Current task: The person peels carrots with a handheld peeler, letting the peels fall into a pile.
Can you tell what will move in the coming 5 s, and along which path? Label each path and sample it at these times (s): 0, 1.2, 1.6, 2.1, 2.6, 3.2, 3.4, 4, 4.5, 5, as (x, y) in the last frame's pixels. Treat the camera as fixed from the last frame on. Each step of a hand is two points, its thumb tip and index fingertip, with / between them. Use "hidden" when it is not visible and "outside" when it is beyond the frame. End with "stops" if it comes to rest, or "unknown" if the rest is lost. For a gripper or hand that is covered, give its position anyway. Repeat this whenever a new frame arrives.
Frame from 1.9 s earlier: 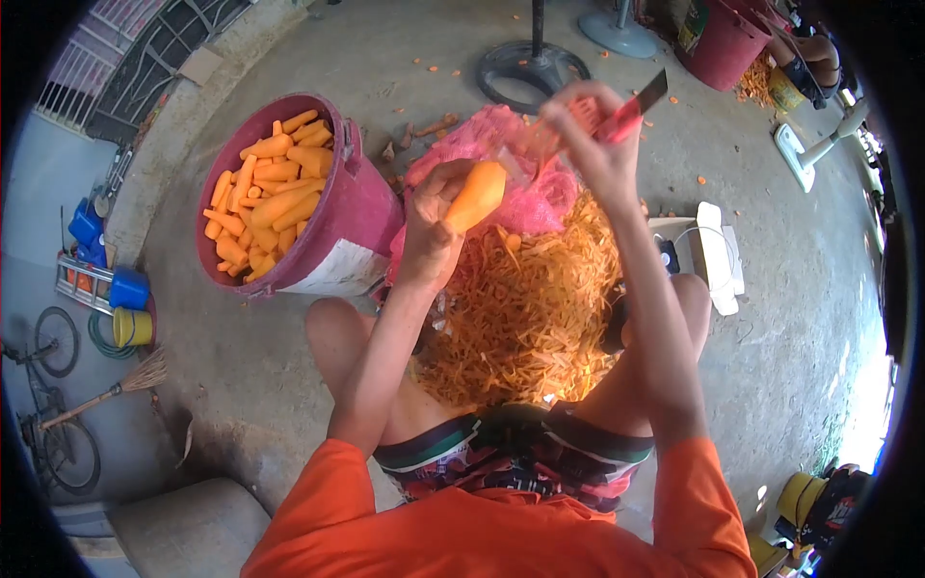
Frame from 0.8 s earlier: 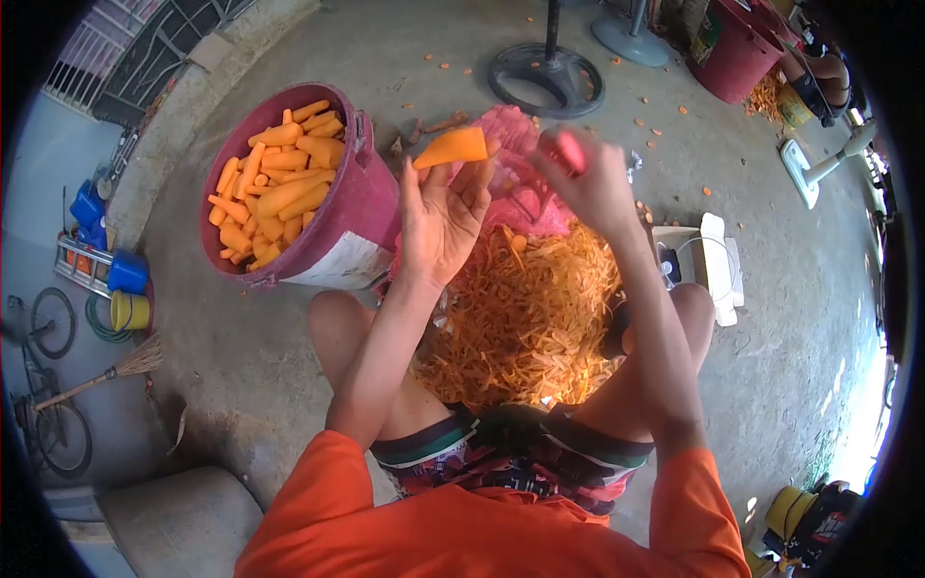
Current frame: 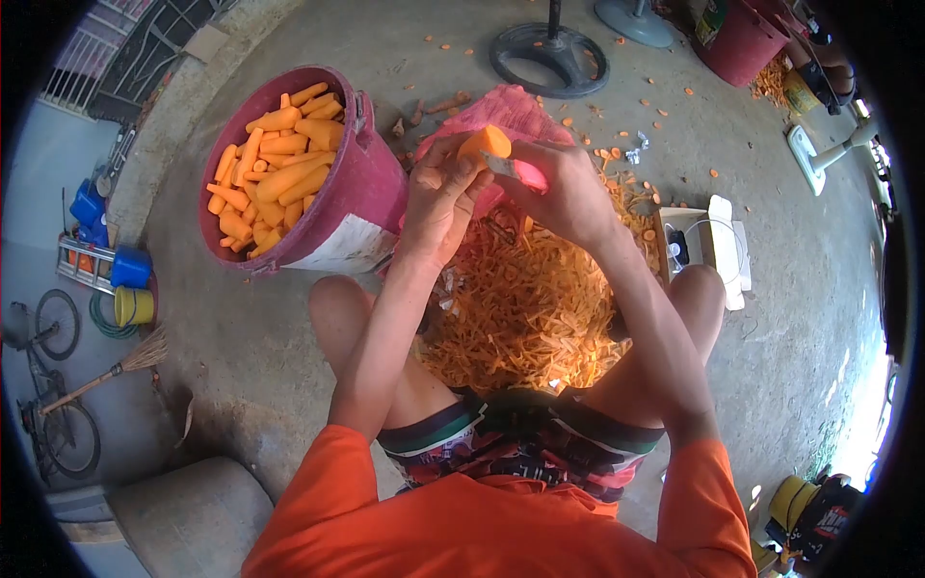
short peeled carrot: (484, 144) (448, 176) hidden hidden hidden hidden hidden hidden hidden hidden
thick tapered carrot: hidden hidden hidden hidden hidden (472, 223) (507, 240) (496, 195) (515, 221) (510, 204)
red-handled knife: (517, 172) (563, 152) (605, 145) (657, 147) (669, 161) (611, 161) (574, 189) (568, 168) (588, 166) (637, 103)
red-orange handheld peeler: hidden hidden (591, 187) (640, 182) (649, 189) (626, 204) (597, 240) (568, 220) (533, 197) (587, 123)
pink mesh sack: (494, 130) (494, 130) (494, 130) (498, 140) (494, 158) (495, 146) stops
left hand: (460, 156)/(465, 128) (443, 187)/(427, 148) (382, 157)/(406, 156) (467, 176)/(463, 172) (448, 168)/(445, 172) (475, 205)/(481, 211) (515, 213)/(522, 214) (506, 187)/(496, 171) (504, 152)/(531, 154) (506, 155)/(530, 159)
right hand: (504, 182)/(513, 160) (543, 175)/(560, 169) (583, 175)/(600, 163) (632, 162)/(644, 156) (647, 176)/(654, 166) (619, 186)/(620, 159) (587, 208)/(586, 182) (557, 167)/(569, 164) (526, 180)/(537, 160) (553, 129)/(558, 120)

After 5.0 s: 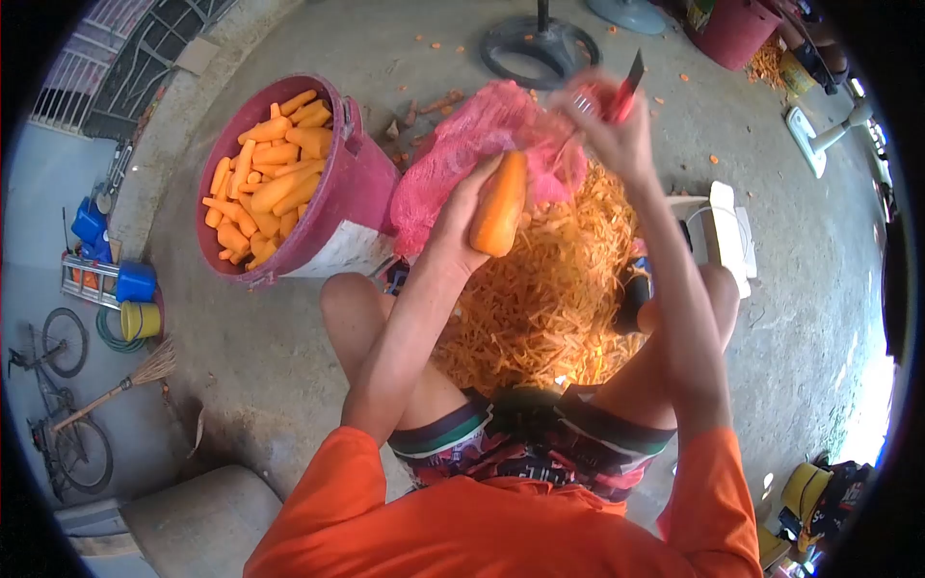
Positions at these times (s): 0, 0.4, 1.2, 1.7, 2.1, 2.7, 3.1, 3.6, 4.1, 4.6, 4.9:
thick tapered carrot: (500, 204) (498, 217) (487, 214) (489, 208) (499, 218) (489, 210) (485, 216) (487, 203) (480, 206) (478, 216) (480, 220)
red-handled knife: (626, 91) (564, 180) (564, 177) (647, 82) (632, 88) (630, 94) (550, 171) (606, 96) (598, 108) (549, 172) (548, 172)
red-orange handheld peeler: (574, 116) (510, 205) (512, 198) (577, 111) (582, 102) (565, 119) (501, 201) (555, 119) (554, 118) (496, 198) (495, 201)
left hand: (493, 154)/(519, 157) (488, 149)/(513, 151) (483, 147)/(507, 149) (488, 160)/(509, 158) (514, 187)/(520, 160) (485, 166)/(506, 157) (477, 159)/(496, 153) (474, 150)/(497, 148) (466, 158)/(495, 159) (474, 154)/(500, 149) (480, 150)/(504, 144)
right hand: (539, 124)/(544, 114) (519, 150)/(527, 141) (513, 160)/(520, 147) (565, 99)/(577, 94) (559, 97)/(570, 94) (538, 120)/(546, 116) (507, 155)/(517, 140) (525, 128)/(530, 116) (523, 128)/(535, 106) (495, 163)/(506, 136) (504, 155)/(515, 126)

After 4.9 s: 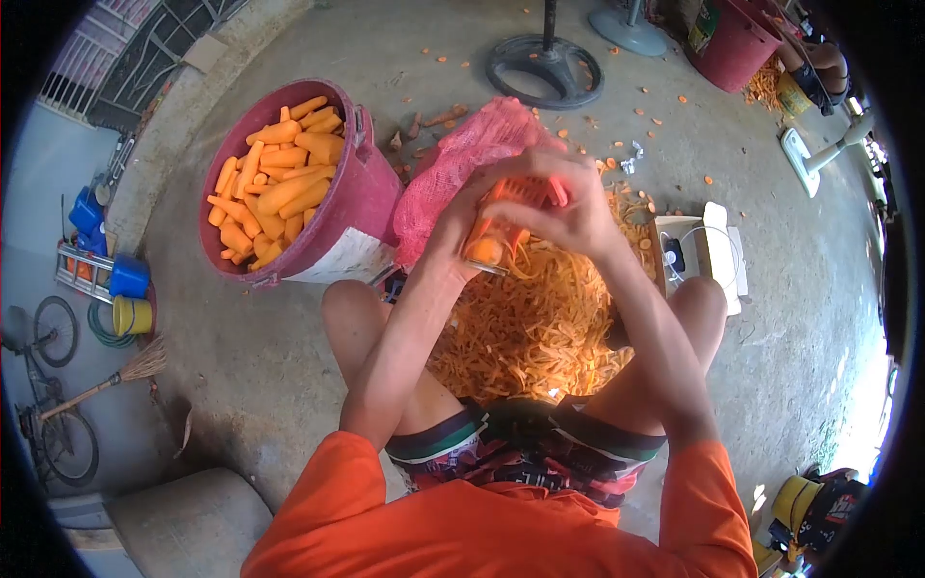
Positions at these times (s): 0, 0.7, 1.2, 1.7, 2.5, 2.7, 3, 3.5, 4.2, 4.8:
thick tapered carrot: (488, 231) (493, 217) (490, 218) (485, 215) (480, 235) (486, 219) (486, 218) (439, 174) (460, 189) (222, 182)
red-handled knife: (556, 189) (580, 147) (594, 149) (604, 127) (555, 192) (617, 114) (622, 114) (557, 157) (507, 174) (599, 155)
red-orange handheld peeler: (506, 214) (537, 169) (537, 178) (561, 141) (510, 216) (572, 133) (580, 131) (548, 201) (569, 204) (586, 206)
left hand: (493, 165)/(514, 161) (484, 166)/(507, 165) (488, 168)/(513, 171) (479, 169)/(504, 173) (479, 165)/(503, 166) (481, 172)/(506, 171) (475, 176)/(500, 170) (435, 164)/(439, 142) (487, 215)/(467, 192) (471, 218)/(483, 214)
right hand: (516, 171)/(528, 145) (527, 158)/(536, 142) (526, 165)/(531, 154) (538, 136)/(549, 136) (515, 166)/(516, 158) (537, 140)/(541, 133) (560, 123)/(570, 116) (538, 175)/(550, 164) (511, 195)/(522, 185) (580, 177)/(598, 171)

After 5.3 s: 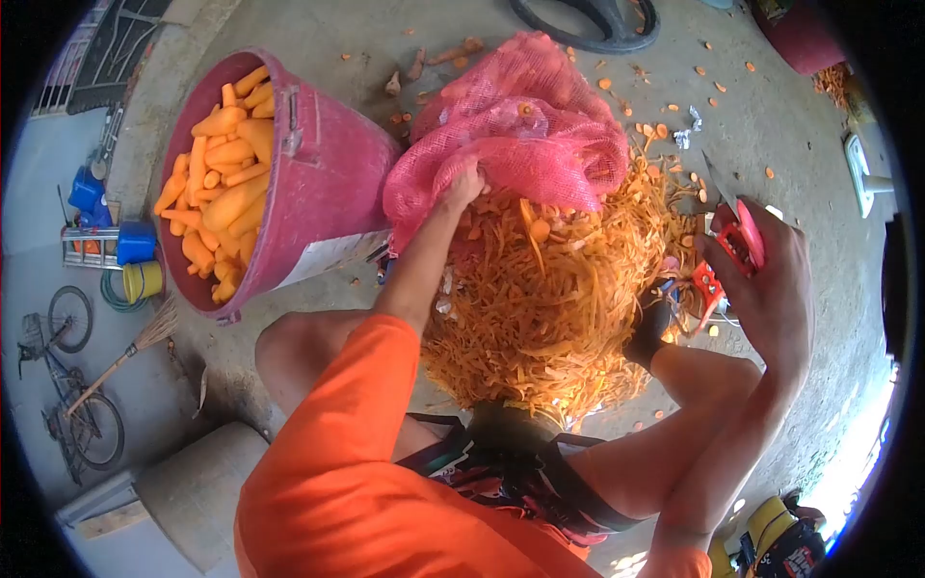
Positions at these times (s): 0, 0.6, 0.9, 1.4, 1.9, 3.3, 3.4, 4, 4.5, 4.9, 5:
long slender carrot: hidden hidden (462, 239) (430, 313) (503, 325) (466, 308) (460, 285) (437, 248) (450, 297) (470, 325) (470, 327)
red-handled knife: (740, 221) (730, 230) (696, 252) (580, 325) (562, 289) (546, 290) (546, 273) (572, 286) (536, 269) (522, 275) (580, 237)
red-orange handheld peeler: (714, 277) (705, 294) (672, 330) hidden hidden (538, 356) (538, 356) (541, 353) (544, 352) (543, 355) hidden
pink mesh sack: (513, 133) (515, 141) (476, 329) stops
left hand: (485, 174)/(483, 156) (470, 197)/(473, 185) (460, 247)/(454, 232) (425, 308)/(439, 269) (517, 323)/(527, 254) (476, 326)/(487, 263) (468, 300)/(477, 245) (416, 222)/(446, 183) (464, 314)/(426, 286) (470, 333)/(433, 331) (467, 336)/(436, 338)
right hand: (707, 241)/(729, 214) (707, 259)/(724, 220) (676, 297)/(691, 254) (585, 361)/(610, 341) (562, 328)/(579, 289) (520, 319)/(535, 309) (542, 302)/(565, 290) (563, 313)/(589, 296) (540, 309)/(561, 295) (531, 309)/(554, 301) (574, 258)/(596, 259)

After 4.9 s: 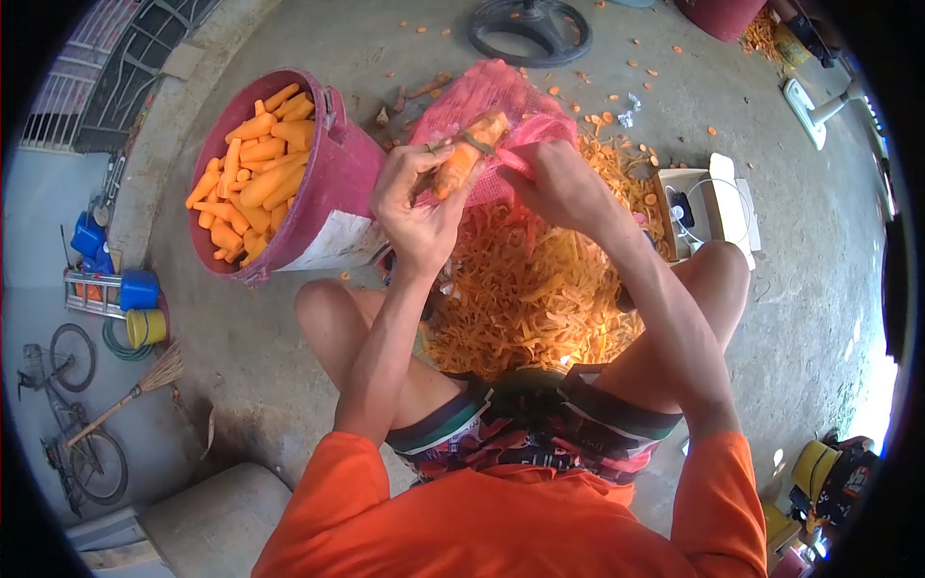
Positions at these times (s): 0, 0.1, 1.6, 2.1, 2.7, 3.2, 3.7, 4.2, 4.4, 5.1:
long slender carrot: (468, 153) (468, 155) (453, 158) (454, 156) (458, 184) (469, 197) (463, 186) (466, 206) (455, 182) (458, 212)
red-handled knife: (497, 153) (533, 141) (493, 157) (516, 135) (551, 161) (536, 167) (542, 140) (534, 134) (563, 88) (541, 142)
red-orange handheld peeler: (528, 214) hidden hidden hidden (492, 195) (477, 207) (481, 193) (476, 190) (499, 134) (488, 181)
left hand: (469, 169)/(446, 153) (468, 174)/(449, 157) (468, 168)/(444, 146) (471, 171)/(446, 153) (446, 142)/(473, 126) (457, 150)/(475, 129) (450, 134)/(471, 118) (452, 129)/(479, 121) (446, 130)/(476, 120) (458, 144)/(485, 130)
right hand: (509, 172)/(524, 173) (533, 154)/(550, 158) (521, 167)/(527, 157) (528, 146)/(535, 139) (474, 182)/(482, 156) (468, 185)/(474, 154) (464, 187)/(472, 161) (457, 184)/(462, 152) (479, 132)/(492, 113) (488, 137)/(492, 122)

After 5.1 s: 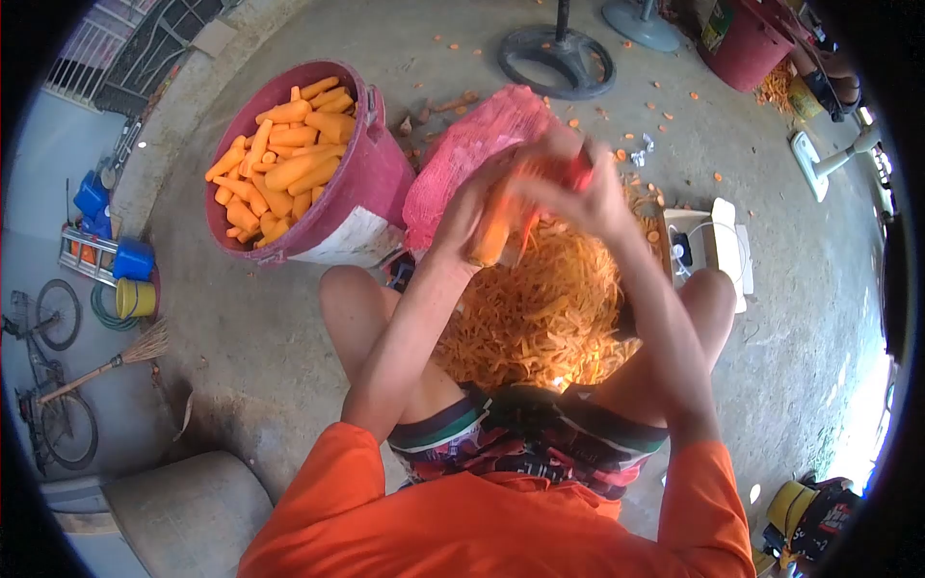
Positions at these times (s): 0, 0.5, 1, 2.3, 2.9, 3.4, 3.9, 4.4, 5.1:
long slender carrot: (497, 220) (501, 216) (497, 214) (495, 239) (494, 238) (499, 226) stops
red-handled knife: (581, 168) (607, 146) (638, 106) (568, 190) (591, 163) (620, 131) (583, 156) (637, 111) (651, 102)
red-orange handheld peeler: (529, 195) (554, 162) (585, 125) (517, 216) (535, 188) (561, 157) (534, 174) (582, 130) (600, 126)
left hand: (508, 158)/(531, 149) (510, 151)/(532, 151) (499, 164)/(527, 164) (507, 158)/(530, 146) (502, 168)/(526, 157) (504, 169)/(532, 166) (497, 170)/(525, 157) (495, 165)/(520, 158) (498, 171)/(523, 170)
right hand: (536, 156)/(540, 143) (542, 147)/(553, 136) (551, 129)/(565, 115) (537, 160)/(539, 148) (545, 144)/(557, 130) (545, 156)/(555, 138) (526, 167)/(538, 152) (551, 124)/(564, 115) (574, 110)/(586, 103)

